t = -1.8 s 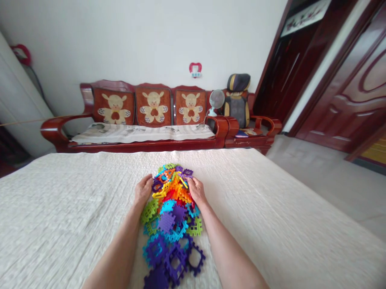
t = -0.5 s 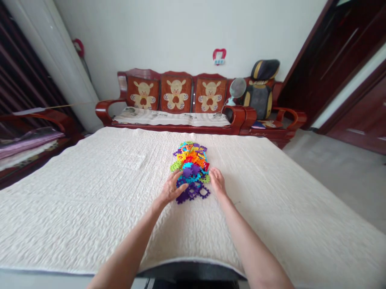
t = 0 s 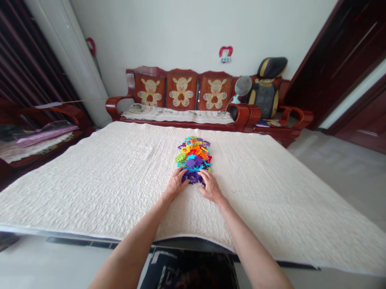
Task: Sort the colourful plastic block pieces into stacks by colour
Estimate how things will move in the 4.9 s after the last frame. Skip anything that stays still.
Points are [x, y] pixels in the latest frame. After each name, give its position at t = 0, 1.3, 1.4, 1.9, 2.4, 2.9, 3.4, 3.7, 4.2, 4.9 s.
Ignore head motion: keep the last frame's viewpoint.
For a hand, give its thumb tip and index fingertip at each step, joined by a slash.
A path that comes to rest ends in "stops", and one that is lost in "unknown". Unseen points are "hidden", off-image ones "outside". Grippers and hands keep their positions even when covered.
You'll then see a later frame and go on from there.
bunch of purple block tiles: [191, 178] [191, 180] [190, 181] [187, 180] [189, 180] [188, 182] [189, 183] [188, 180] [195, 173] [209, 171]
left hand: [188, 180]/[187, 170] [175, 171]/[177, 168] [172, 170]/[174, 167] [183, 176]/[184, 171] [185, 180]/[186, 175] [181, 178]/[183, 172] [185, 186]/[186, 176] [183, 183]/[183, 173] [194, 178]/[191, 168] [203, 179]/[204, 165]
right hand: [201, 185]/[197, 173] [210, 175]/[209, 170] [208, 175]/[207, 170] [193, 181]/[191, 174] [193, 184]/[191, 176] [192, 191]/[188, 178] [192, 190]/[188, 177] [193, 185]/[190, 173] [199, 176]/[202, 164] [204, 175]/[211, 162]

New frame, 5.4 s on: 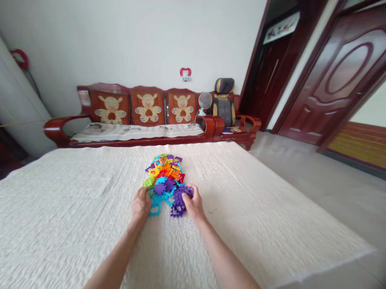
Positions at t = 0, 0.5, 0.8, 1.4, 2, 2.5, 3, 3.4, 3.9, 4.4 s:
bunch of purple block tiles: [183, 193] [193, 172] stops
solid purple square tile: [160, 189] [160, 189] [160, 189] [160, 186] [162, 181] [193, 169] [195, 172] stops
left hand: [147, 192]/[149, 187] [147, 192]/[151, 188] [147, 192]/[151, 188] [147, 193]/[151, 188] [147, 192]/[151, 188] [147, 192]/[151, 189] [147, 191]/[150, 187] [152, 190]/[151, 184] [156, 191]/[155, 184] [156, 191]/[154, 185]
right hand: [185, 191]/[188, 184] [195, 172]/[200, 167] [192, 182]/[191, 176] [160, 189]/[166, 175] [167, 179]/[166, 175] [198, 168]/[196, 168] [183, 175]/[183, 171] [166, 184]/[165, 178] [178, 181]/[175, 178] [174, 185]/[180, 184]

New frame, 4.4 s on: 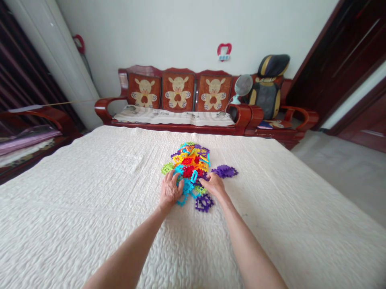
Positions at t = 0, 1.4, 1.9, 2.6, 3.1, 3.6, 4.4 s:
purple square frame tile: [204, 203] [204, 203] [204, 203] [204, 203] [192, 204] stops
purple window tile: [204, 178] [208, 179] [207, 179] [198, 184] stops
right hand: [200, 179]/[206, 179] [208, 180]/[205, 175] [208, 178]/[209, 169] [201, 191]/[204, 172] [196, 200]/[198, 180] [213, 179]/[216, 166] [216, 172]/[221, 163]

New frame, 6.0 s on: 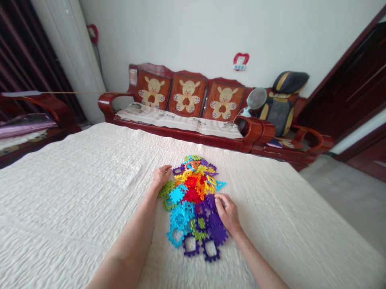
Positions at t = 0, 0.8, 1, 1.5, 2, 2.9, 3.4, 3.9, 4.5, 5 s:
orange square frame tile: [194, 166] [194, 166] [194, 166] [189, 165] [213, 158] [244, 171] stops
small orange triangle tile: hidden hidden hidden hidden [195, 164] [195, 164] [195, 164] [195, 164] [194, 164] [231, 160]
right hand: [218, 197]/[215, 196] [219, 198]/[215, 195] [206, 174]/[203, 171] [191, 162]/[193, 165] [216, 157]/[215, 158] [241, 171]/[248, 168] [245, 174]/[247, 170] [227, 167]/[225, 163] [195, 170]/[191, 161] [228, 165]/[230, 157]

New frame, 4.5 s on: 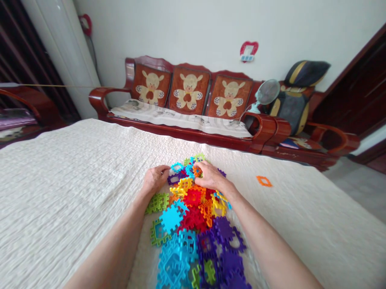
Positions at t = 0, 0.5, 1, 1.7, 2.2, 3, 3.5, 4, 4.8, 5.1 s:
small orange triangle tile: [197, 171] [248, 167] [264, 181] [263, 179] [246, 182] stops
orange triangle tile: [206, 211] [206, 211] [206, 211] [206, 211] [206, 211] [207, 212] [235, 191] [248, 195] [266, 201] [235, 211]
right hand: [198, 179]/[193, 168] [243, 173]/[245, 162] [261, 183]/[265, 175] [257, 183]/[257, 172] [244, 180]/[239, 174] [211, 225]/[204, 204] [237, 197]/[229, 193] unknown

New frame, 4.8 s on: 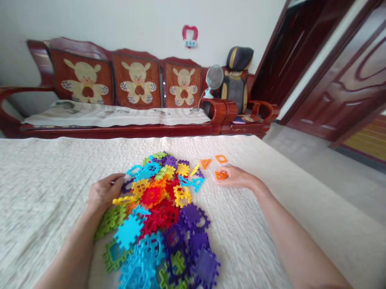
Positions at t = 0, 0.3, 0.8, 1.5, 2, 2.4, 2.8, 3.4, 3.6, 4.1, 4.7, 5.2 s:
orange triangle tile: [221, 174] [198, 192] [198, 192] [198, 192] [198, 192] [198, 192] [198, 192] [198, 192] [198, 192] [198, 192] [202, 201] [212, 196]
long orange lattice triangle tile: [158, 184] [158, 184] [160, 183] [181, 171] [216, 181] [217, 186] [208, 222] [208, 222] [208, 222] [215, 224] [215, 216] [228, 219]
orange arch frame tile: hidden hidden hidden [160, 188] [160, 188] [160, 188] [160, 188] [175, 181] [210, 197] hidden hidden [226, 202]
right hand: [217, 182]/[216, 176] [210, 183]/[204, 178] [171, 187]/[162, 187] [186, 177]/[183, 173] [216, 177]/[213, 177] [214, 182]/[211, 183] [198, 189]/[195, 188] [181, 182]/[174, 180] [207, 193]/[199, 191] [214, 234]/[201, 216] [204, 202]/[195, 200] [202, 167]/[199, 163]

